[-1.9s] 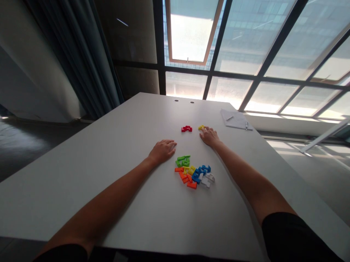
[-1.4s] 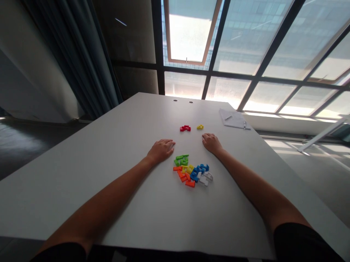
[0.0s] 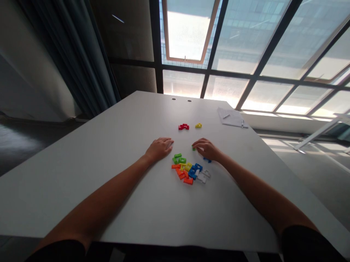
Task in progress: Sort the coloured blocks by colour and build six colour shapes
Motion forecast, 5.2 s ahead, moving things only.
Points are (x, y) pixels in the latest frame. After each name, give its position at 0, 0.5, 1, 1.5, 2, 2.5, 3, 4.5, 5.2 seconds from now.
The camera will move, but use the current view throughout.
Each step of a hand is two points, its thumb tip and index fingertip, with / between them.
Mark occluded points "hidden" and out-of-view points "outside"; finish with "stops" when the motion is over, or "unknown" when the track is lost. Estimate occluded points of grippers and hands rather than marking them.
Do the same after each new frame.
green block: (194, 148) (203, 139) (203, 139) (187, 139) (180, 136) stops
green block: (178, 156) (178, 156) (178, 156) (178, 156) (178, 156) (183, 150) (184, 141) (182, 140) (181, 140)
blue block: (208, 160) (214, 154) (206, 161) stops
left hand: (170, 147)/(174, 143) (170, 147)/(174, 143) (170, 147)/(174, 143) (171, 147)/(174, 143) (171, 147)/(174, 143) (171, 147)/(174, 143) (172, 144)/(175, 139) (178, 139)/(180, 132) (184, 157)/(180, 154)
right hand: (197, 148)/(192, 151) (210, 140)/(204, 139) (201, 152)/(204, 151) (191, 144)/(185, 141) (185, 140)/(180, 140) (185, 151)/(183, 154) (187, 142)/(186, 142) (187, 142)/(182, 139) (200, 150)/(196, 150)

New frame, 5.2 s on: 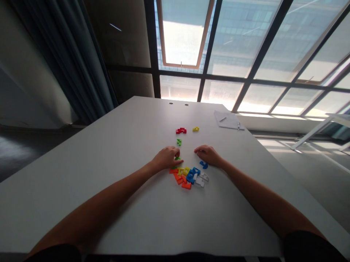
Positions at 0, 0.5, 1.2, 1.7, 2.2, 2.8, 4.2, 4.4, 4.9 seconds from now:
green block: (178, 159) (174, 141) stops
green block: (173, 165) (173, 165) (173, 165) (182, 156) (182, 143) stops
blue block: (204, 164) (204, 164) (204, 164) (204, 164) (204, 164) (204, 164) (210, 129) stops
left hand: (182, 160)/(178, 158) (174, 144)/(175, 140) (163, 145)/(166, 143) stops
right hand: (198, 153)/(194, 153) (198, 153)/(194, 154) (179, 164)/(173, 166) (183, 157)/(180, 157) (183, 145)/(182, 140) (197, 155)/(196, 157) (208, 135)/(211, 130) (210, 136)/(213, 130) (202, 163)/(198, 164)

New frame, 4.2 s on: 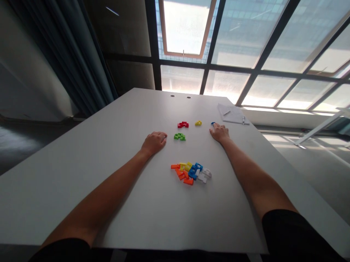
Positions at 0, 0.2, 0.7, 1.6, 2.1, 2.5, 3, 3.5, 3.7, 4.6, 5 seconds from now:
blue block: (199, 167) (199, 167) (199, 167) (216, 141) (218, 137) (221, 128) (217, 125) stops
blue block: (192, 170) (192, 170) (192, 170) (192, 170) (192, 170) (192, 170) (192, 170) (192, 170) (192, 170) (214, 147) (212, 136)
right hand: (211, 129)/(214, 125) (213, 130)/(215, 125) (204, 158)/(200, 159) (218, 140)/(218, 141) (219, 141)/(218, 139) (220, 132)/(221, 128) (217, 130)/(219, 124) (200, 161)/(196, 161) (197, 169)/(194, 170) (216, 149)/(216, 149) (211, 136)/(212, 138)

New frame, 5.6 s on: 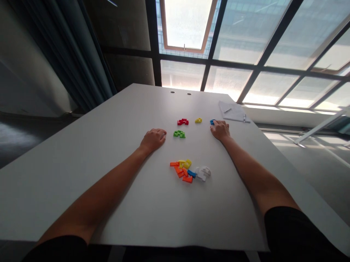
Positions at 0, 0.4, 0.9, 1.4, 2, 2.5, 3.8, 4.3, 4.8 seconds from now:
yellow block: (188, 164) (188, 164) (187, 162) (204, 139) (201, 126) (201, 123) stops
white block: (201, 172) (201, 172) (201, 172) (201, 172) (201, 172) (201, 172) (214, 142) (221, 139) (221, 138)
white block: (207, 171) (207, 171) (207, 171) (207, 171) (207, 171) (207, 171) (207, 171) (207, 171) (216, 152)
right hand: (212, 126)/(212, 123) (207, 139)/(204, 139) (196, 161)/(187, 163) (206, 141)/(203, 139) (204, 127)/(201, 126) (201, 124)/(201, 119) (217, 143)/(211, 141) (222, 143)/(218, 138) (215, 153)/(214, 150)

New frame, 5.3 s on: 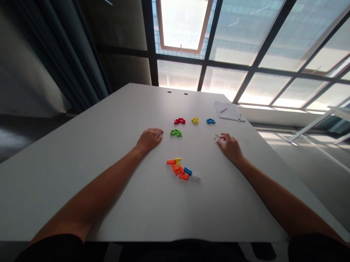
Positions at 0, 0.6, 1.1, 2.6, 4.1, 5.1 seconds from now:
blue block: (188, 171) (188, 171) (188, 171) (188, 171) (188, 171) (198, 151)
white block: (196, 178) (196, 178) (211, 150) (212, 141) (216, 138) (216, 138)
right hand: (218, 141)/(220, 136) (204, 157)/(203, 155) (210, 148)/(210, 151) (211, 142)/(208, 141) (221, 139)/(222, 132) (199, 154)/(196, 154)

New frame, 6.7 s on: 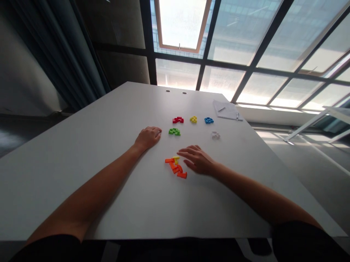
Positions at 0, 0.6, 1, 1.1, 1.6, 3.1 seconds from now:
yellow block: (176, 159) (194, 138) (193, 129) (193, 128) (194, 126) (192, 122)
right hand: (184, 161)/(177, 157) (196, 141)/(193, 138) (196, 129)/(195, 130) (194, 128)/(194, 128) (198, 125)/(196, 124) (182, 171)/(179, 170)

